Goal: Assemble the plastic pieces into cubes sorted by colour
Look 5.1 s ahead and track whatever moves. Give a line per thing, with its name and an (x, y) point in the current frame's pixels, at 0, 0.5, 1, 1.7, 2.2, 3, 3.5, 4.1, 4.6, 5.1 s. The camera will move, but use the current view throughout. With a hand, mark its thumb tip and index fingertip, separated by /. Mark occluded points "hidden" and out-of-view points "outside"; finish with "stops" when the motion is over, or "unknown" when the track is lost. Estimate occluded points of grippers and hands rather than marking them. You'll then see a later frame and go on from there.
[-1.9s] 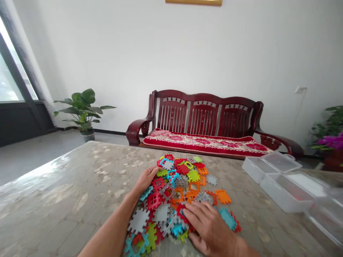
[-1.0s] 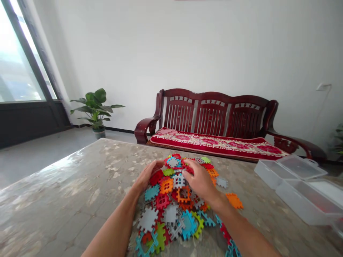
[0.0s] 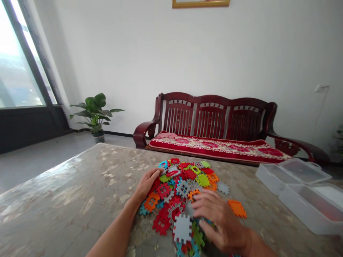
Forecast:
pile of colourful plastic pieces: (181, 198) (185, 198) (185, 197) (189, 202) (190, 204) (187, 207) stops
grey window-pattern plastic piece: hidden (221, 209) (221, 209) (221, 209) (221, 209) (221, 209) (219, 208) (224, 196) (239, 194) (230, 191)
right hand: (201, 221)/(193, 219) (200, 164)/(201, 159) (199, 169)/(197, 168) (219, 181)/(214, 177) (235, 191)/(224, 184) (229, 214)/(226, 201) (223, 212)/(221, 195) (224, 205)/(221, 187) (238, 192)/(236, 192) (238, 195)/(237, 185)

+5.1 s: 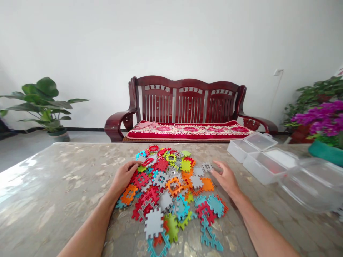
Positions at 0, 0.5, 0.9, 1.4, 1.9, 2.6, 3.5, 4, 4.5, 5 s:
grey window-pattern plastic piece: (206, 168) (207, 168) (207, 160) (202, 156) stops
solid grey plastic piece: (198, 171) (198, 171) (198, 171) (198, 171) (198, 171) (199, 170) (207, 164) (211, 160) (213, 161) (213, 164)
right hand: (212, 170)/(212, 162) (209, 171)/(206, 163) (209, 163)/(207, 157) (204, 158)/(203, 153) (205, 156)/(204, 152) (200, 173)/(199, 166) (207, 167)/(208, 158) (211, 157)/(213, 150) (212, 162)/(213, 154) (217, 168)/(211, 163)

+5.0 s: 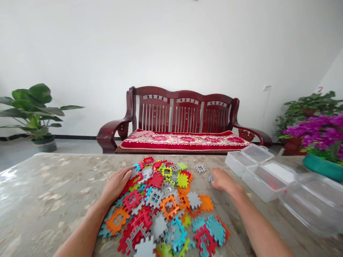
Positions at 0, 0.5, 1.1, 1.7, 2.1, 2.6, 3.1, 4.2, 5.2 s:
solid grey plastic piece: (212, 178) (208, 169) (200, 167) (197, 170) stops
solid lime green plastic piece: (183, 181) (183, 181) (183, 181) (183, 181) (183, 178) (205, 168) (185, 183) stops
left hand: (131, 171)/(134, 168) (130, 171)/(133, 168) (130, 171)/(133, 168) (130, 171)/(134, 168) (130, 171)/(133, 168) (130, 171)/(134, 168) (130, 171)/(134, 168) (125, 179)/(130, 174) (126, 181)/(128, 174)
right hand: (216, 182)/(209, 177) (212, 176)/(204, 166) (205, 172)/(195, 161) (197, 175)/(192, 164) (185, 182)/(179, 170) (208, 167)/(206, 165) (191, 174)/(190, 173) (212, 169)/(211, 170) (212, 177)/(210, 177)

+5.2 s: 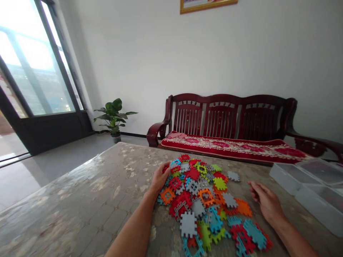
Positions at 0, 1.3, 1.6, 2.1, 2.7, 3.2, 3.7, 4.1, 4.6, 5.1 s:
solid grey plastic piece: (229, 200) (229, 200) (229, 200) (228, 199) (231, 198) (233, 194) (234, 194) (227, 196) stops
red plastic piece: hidden hidden (166, 166) (168, 168) (171, 169) (171, 169) (170, 169) (169, 169) (171, 171) hidden
left hand: (170, 168)/(171, 164) (170, 164)/(167, 158) (172, 167)/(169, 161) (172, 169)/(173, 164) (176, 170)/(176, 166) (175, 170)/(176, 166) (174, 170)/(175, 166) (172, 168)/(173, 164) (176, 170)/(179, 169) (167, 165)/(170, 165)
right hand: (251, 182)/(248, 183) (248, 183)/(246, 184) (247, 183)/(244, 184) (229, 199)/(224, 188) (231, 204)/(223, 190) (230, 195)/(224, 191) (231, 187)/(226, 182) (241, 185)/(237, 181) (248, 185)/(244, 182) (242, 184)/(239, 182)

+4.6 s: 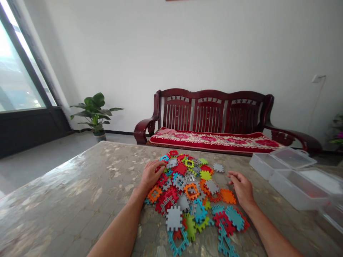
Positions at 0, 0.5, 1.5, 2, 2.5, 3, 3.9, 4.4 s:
solid grey plastic piece: (219, 168) (219, 168) (219, 168) (219, 168) (219, 168) (219, 168) (218, 168) (226, 167)
grey window-pattern plastic piece: hidden (189, 178) (189, 178) (192, 175) (242, 171) (238, 174) hidden hidden
left hand: (164, 166)/(167, 165) (155, 163)/(158, 162) stops
right hand: (231, 176)/(228, 173) (226, 175)/(223, 174) (194, 176)/(190, 177) (191, 177)/(187, 177) (238, 172)/(235, 170) (240, 178)/(238, 171) (220, 172)/(217, 163) (225, 171)/(221, 160)

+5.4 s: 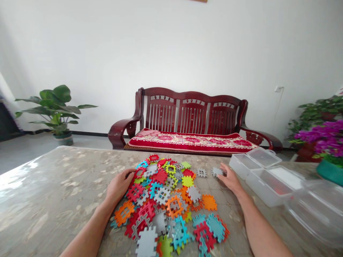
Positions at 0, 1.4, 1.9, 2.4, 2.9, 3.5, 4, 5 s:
solid grey plastic piece: (193, 194) (193, 194) (193, 194) (193, 194) (193, 194) (193, 194) (194, 193) (219, 172)
right hand: (218, 174)/(219, 163) (216, 174)/(216, 163) (203, 176)/(200, 166) (205, 175)/(202, 166) (215, 176)/(215, 166) (213, 175)/(209, 167) (197, 208)/(185, 188) (216, 175)/(216, 168)

